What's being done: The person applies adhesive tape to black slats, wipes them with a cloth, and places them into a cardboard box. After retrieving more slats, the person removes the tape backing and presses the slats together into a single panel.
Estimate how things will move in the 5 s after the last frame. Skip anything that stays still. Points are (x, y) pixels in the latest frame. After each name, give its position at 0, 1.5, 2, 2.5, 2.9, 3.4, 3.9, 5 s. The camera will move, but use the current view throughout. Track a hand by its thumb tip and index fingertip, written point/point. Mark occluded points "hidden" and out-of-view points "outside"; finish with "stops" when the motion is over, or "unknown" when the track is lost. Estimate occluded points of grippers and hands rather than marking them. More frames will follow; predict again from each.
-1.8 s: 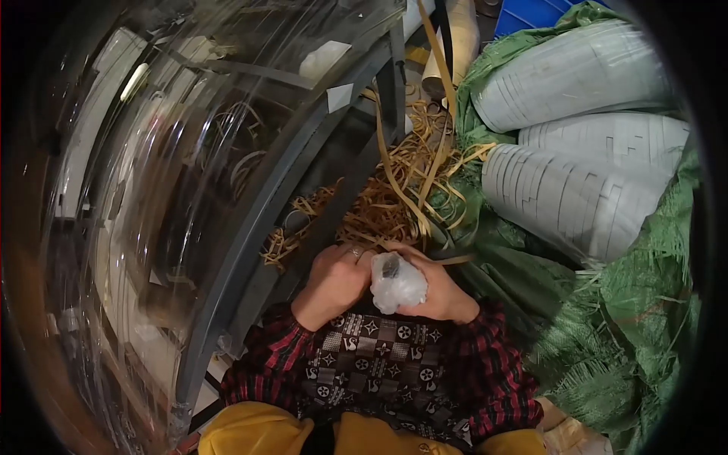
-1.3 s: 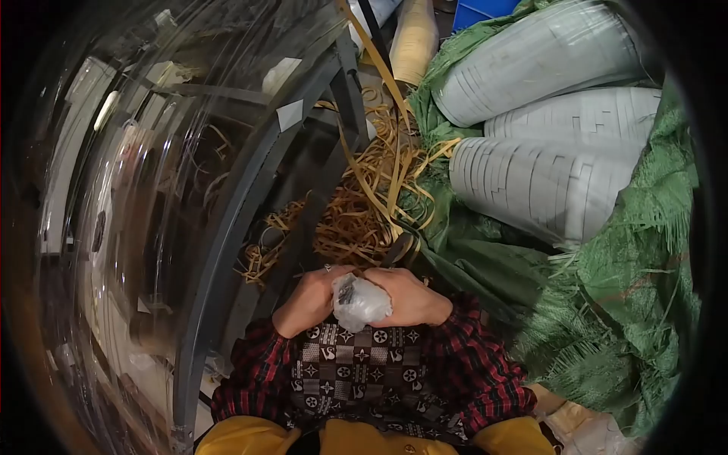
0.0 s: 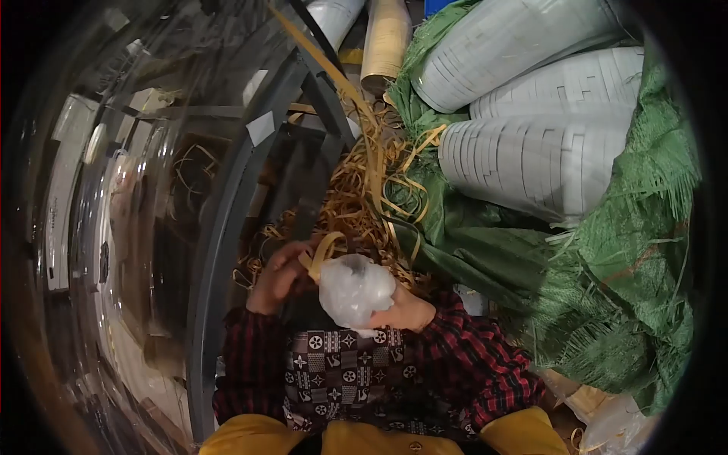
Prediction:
white cloth wad: (355, 290) (396, 271) hidden hidden hidden hidden hidden hidden
black adhesive tape strip: (322, 250) (309, 284) hidden hidden hidden hidden hidden hidden
right hand: (356, 327)/(335, 271) (378, 304)/(370, 261) unknown

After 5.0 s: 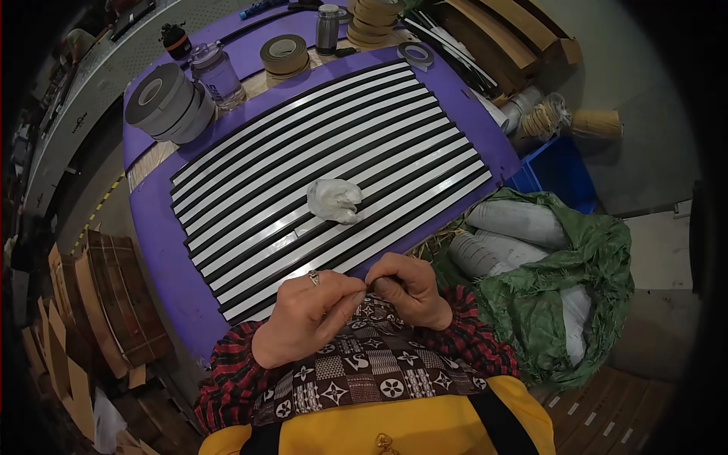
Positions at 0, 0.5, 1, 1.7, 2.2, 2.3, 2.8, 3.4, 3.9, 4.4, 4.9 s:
white cloth wad: (334, 200) (334, 200) (334, 200) (334, 200) (334, 200) (334, 200) (334, 200) (334, 200) (334, 200) (334, 200) (323, 176)
black adhesive tape strip: (369, 289) (357, 285) (360, 233) (331, 262) (325, 269) (324, 253) (322, 222) (352, 219) (290, 271) (309, 269) (268, 249)
yellow tape backing strip: hidden hidden hidden hidden hidden hidden (318, 237) (237, 283) hidden hidden hidden
left hand: (358, 297)/(360, 290) (347, 292)/(351, 288) (339, 271)/(341, 269) (326, 268)/(327, 268) (324, 272)/(325, 276) (309, 254)/(312, 252) (321, 257)/(320, 250) (187, 310)/(188, 307) (223, 363)/(213, 347) (299, 279)/(302, 276) (263, 256)/(276, 257)
right hand: (375, 285)/(368, 280) (359, 285)/(361, 275) (350, 268)/(353, 257) (339, 258)/(332, 258) (329, 274)/(323, 279) (336, 254)/(328, 258) (332, 255)/(326, 250) (428, 180)/(426, 183) (307, 256)/(305, 255) (339, 207)/(335, 197) (330, 186)/(332, 161)

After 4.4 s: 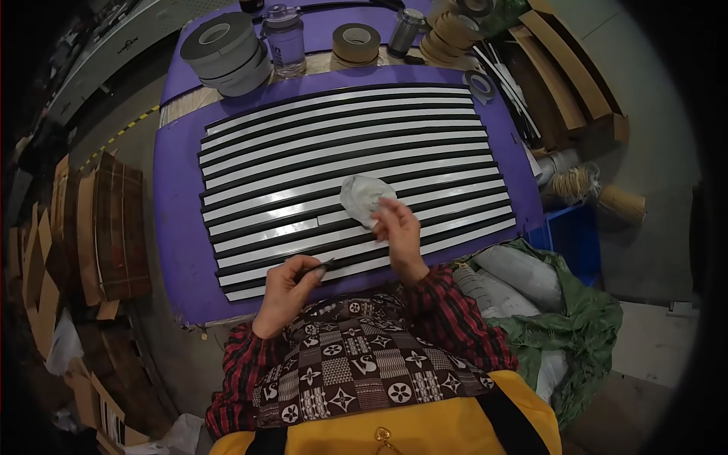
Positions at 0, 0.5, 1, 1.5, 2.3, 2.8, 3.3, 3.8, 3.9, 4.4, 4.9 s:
white cloth wad: (365, 198) (365, 175) (365, 306) (368, 261) (373, 259) (388, 234) (347, 291) (382, 244) (395, 244) (402, 278) (429, 253)
black adhesive tape strip: (332, 263) (297, 230) (324, 294) (380, 288) (377, 274) (375, 256) (355, 313) (399, 256) (413, 251) (412, 308) (407, 301)
left hand: (319, 270)/(322, 267) (291, 236)/(302, 242) (346, 274)/(355, 287) (369, 287)/(369, 301) (376, 277)/(367, 282) (373, 265)/(365, 260) (350, 300)/(371, 261) (385, 266)/(383, 249) (394, 264)/(391, 248) (393, 308)/(402, 286) (397, 282)/(412, 248)
right hand: (378, 211)/(375, 199) (369, 186)/(379, 162) (360, 330)/(359, 277) (374, 289)/(355, 266) (381, 275)/(358, 262) (397, 247)/(397, 221) (370, 286)/(338, 281) (393, 277)/(396, 243) (412, 263)/(400, 242) (422, 276)/(389, 283) (419, 261)/(419, 240)

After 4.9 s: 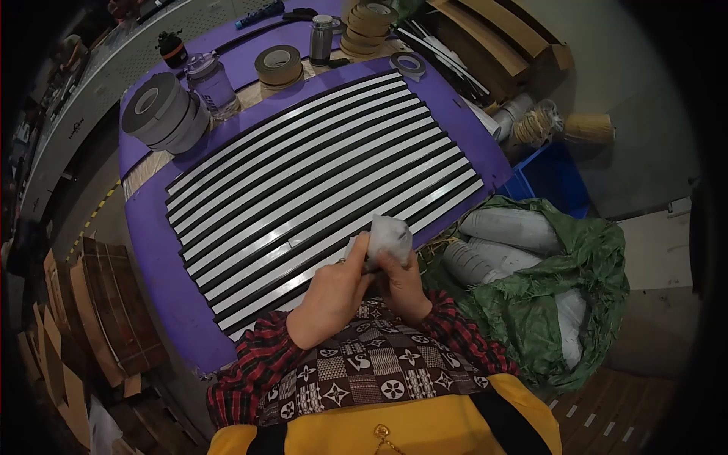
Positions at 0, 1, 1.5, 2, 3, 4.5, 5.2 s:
white cloth wad: (387, 241) (373, 261) (365, 262) (360, 296) (353, 163) (366, 91) (417, 102)
black adhesive tape strip: (375, 293) (363, 283) (363, 288) (367, 307) hidden hidden hidden
left hand: (364, 278)/(366, 242) (356, 288)/(348, 284) (354, 287)/(338, 276) (360, 315)/(375, 274) (282, 218)/(269, 207) (262, 183)/(249, 174) (255, 167)/(243, 158)
right hand: (378, 252)/(376, 232) (380, 254)/(354, 241) (368, 271)/(355, 254) (352, 321)/(338, 281) (361, 178)/(353, 147) (370, 96)/(368, 90) (418, 103)/(420, 96)

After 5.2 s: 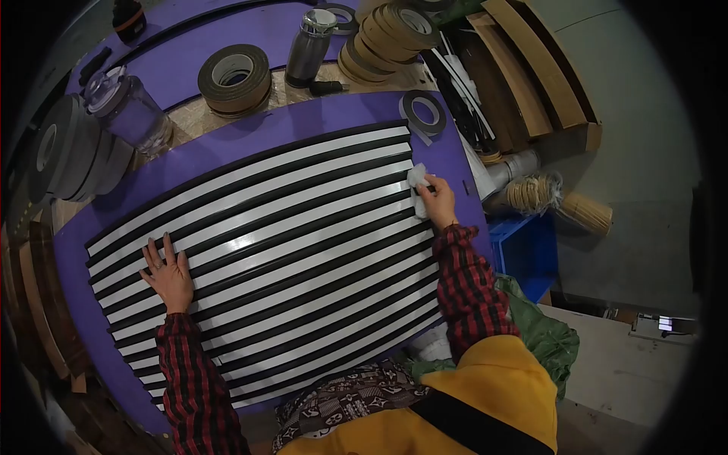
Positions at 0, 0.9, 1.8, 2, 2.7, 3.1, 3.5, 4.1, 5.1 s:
white cloth wad: (419, 184) (209, 225) (420, 113) (384, 115) (149, 185) (228, 159) (75, 252) (89, 255) (224, 221)
left hand: (179, 252)/(166, 235) (173, 216)/(159, 196) (175, 217)/(159, 196) (169, 216)/(159, 196) (138, 207)/(135, 190) (240, 167)/(253, 149) (80, 251)/(79, 235) (90, 265)/(88, 250) (212, 238)/(218, 218)
right hand: (419, 187)/(425, 176) (212, 247)/(204, 240) (418, 128)/(422, 115) (381, 118)/(388, 111) (150, 200)/(149, 180) (281, 140)/(292, 120) (279, 142)/(289, 121) (279, 141)/(290, 121) (291, 180)/(300, 155)

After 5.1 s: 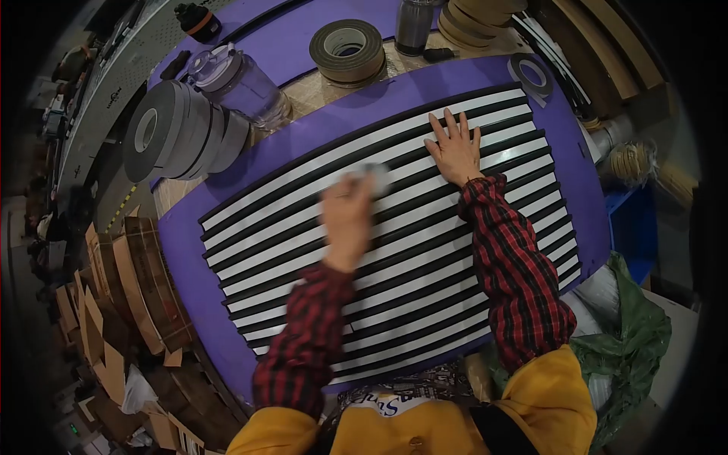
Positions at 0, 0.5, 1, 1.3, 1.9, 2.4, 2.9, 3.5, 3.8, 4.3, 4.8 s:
white cloth wad: (371, 179) (189, 281) (254, 265) (356, 229) (227, 297) (286, 294) (448, 263) (365, 301) (401, 299) (446, 313) (269, 351)
left hand: (357, 196)/(365, 175) (199, 282)/(194, 270) (252, 276)/(253, 260) (350, 246)/(353, 229) (233, 304)/(223, 290) (282, 306)/(285, 291) (453, 272)/(460, 255) (362, 314)/(364, 296) (405, 307)/(407, 292) (439, 326)/(438, 309) (267, 360)/(267, 349)
right hand: (428, 141)/(432, 116) (429, 144)/(432, 118) (441, 158)/(443, 132) (440, 182)/(443, 153) (442, 193)/(444, 164) unknown

